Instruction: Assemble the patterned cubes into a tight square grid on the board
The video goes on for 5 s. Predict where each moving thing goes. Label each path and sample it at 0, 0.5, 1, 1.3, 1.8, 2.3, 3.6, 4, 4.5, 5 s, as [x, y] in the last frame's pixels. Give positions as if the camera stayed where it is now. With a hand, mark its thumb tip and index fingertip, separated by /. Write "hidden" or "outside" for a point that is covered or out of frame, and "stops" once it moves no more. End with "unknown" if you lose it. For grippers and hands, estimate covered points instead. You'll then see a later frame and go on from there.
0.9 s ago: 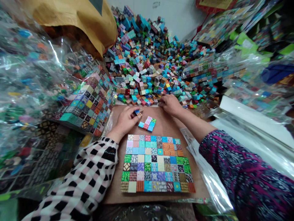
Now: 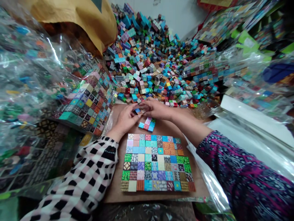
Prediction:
small blue and orange cube cluster: [137, 112] [139, 112] [141, 115] [141, 114] [140, 116] [140, 118] [143, 120] stops
left hand: [138, 116]/[139, 105] [133, 111]/[132, 98] [132, 111]/[134, 100] [132, 111]/[136, 101] [134, 111]/[136, 102] [134, 112]/[137, 103] [140, 117]/[143, 113] [142, 117]/[143, 114] [142, 117]/[143, 114] [143, 121]/[144, 113]
right hand: [145, 115]/[138, 108] [141, 116]/[136, 109] [143, 111]/[136, 106] [146, 110]/[140, 110] [142, 114]/[135, 112] [142, 116]/[134, 112] [148, 132]/[145, 116] [149, 130]/[144, 116] [148, 127]/[145, 117] [148, 127]/[144, 116]

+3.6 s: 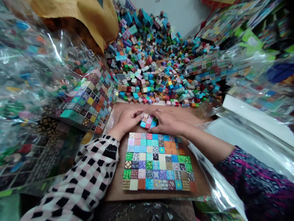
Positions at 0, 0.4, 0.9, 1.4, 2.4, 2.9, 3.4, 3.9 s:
left hand: [141, 116]/[144, 111] [143, 116]/[144, 113] [143, 115]/[144, 112] [144, 120]/[145, 111] [141, 113]/[143, 110] [139, 113]/[143, 109] [130, 106]/[134, 101] [132, 106]/[135, 101]
right hand: [149, 131]/[146, 115] [150, 129]/[145, 115] [149, 126]/[146, 116] [149, 126]/[145, 115] [169, 101]/[166, 100] [164, 101]/[164, 100] [136, 121]/[136, 122] [139, 127]/[135, 115]

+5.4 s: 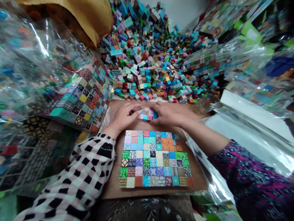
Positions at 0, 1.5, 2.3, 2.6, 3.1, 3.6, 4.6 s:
pink, green, red and blue cube cluster: [153, 114] [147, 112] [147, 112] [147, 112] [148, 113] [147, 113] [180, 124]
small blue and orange cube cluster: [144, 114] [137, 111] [140, 111] [139, 112] stops
left hand: [139, 111]/[141, 107] [132, 105]/[133, 100] [141, 111]/[137, 104] [142, 111]/[138, 105] [142, 119]/[142, 106] stops
right hand: [151, 122]/[148, 110] [185, 125]/[179, 123] [185, 126]/[178, 124] [186, 127]/[179, 124] [179, 118]/[175, 115] [148, 120]/[138, 106] [176, 133]/[173, 118]

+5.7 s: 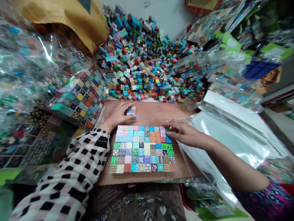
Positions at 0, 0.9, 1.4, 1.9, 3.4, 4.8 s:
left hand: [134, 116]/[134, 105] [132, 111]/[131, 103] [130, 106]/[130, 101] [114, 130]/[116, 118] [116, 132]/[116, 123] [182, 219]/[196, 209]
right hand: [166, 133]/[160, 128] [177, 132]/[172, 123] [182, 128]/[171, 122] [174, 131]/[169, 121] unknown

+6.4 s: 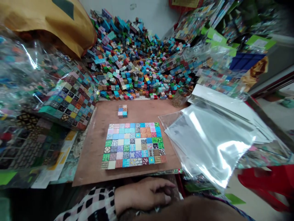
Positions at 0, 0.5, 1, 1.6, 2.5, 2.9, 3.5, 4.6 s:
small blue and orange cube cluster: [123, 110] [123, 110] [123, 110] [121, 111] [114, 107] stops
left hand: [171, 204]/[178, 188] [171, 206]/[176, 188] outside/[185, 199] [120, 114]/[123, 107] [118, 106]/[112, 98] [98, 125]/[100, 120] [96, 136]/[103, 127] [100, 136]/[107, 129]

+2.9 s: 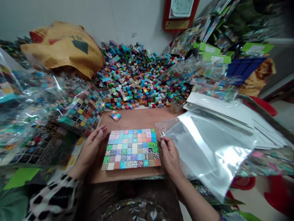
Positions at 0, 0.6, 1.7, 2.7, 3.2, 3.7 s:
left hand: [102, 132]/[105, 128] [100, 141]/[107, 134] [103, 141]/[110, 136] [101, 141]/[109, 136] stops
right hand: [163, 141]/[160, 139] [164, 142]/[162, 137] [165, 147]/[159, 144] [162, 154]/[156, 152] [160, 147]/[154, 146] [159, 141]/[154, 140]

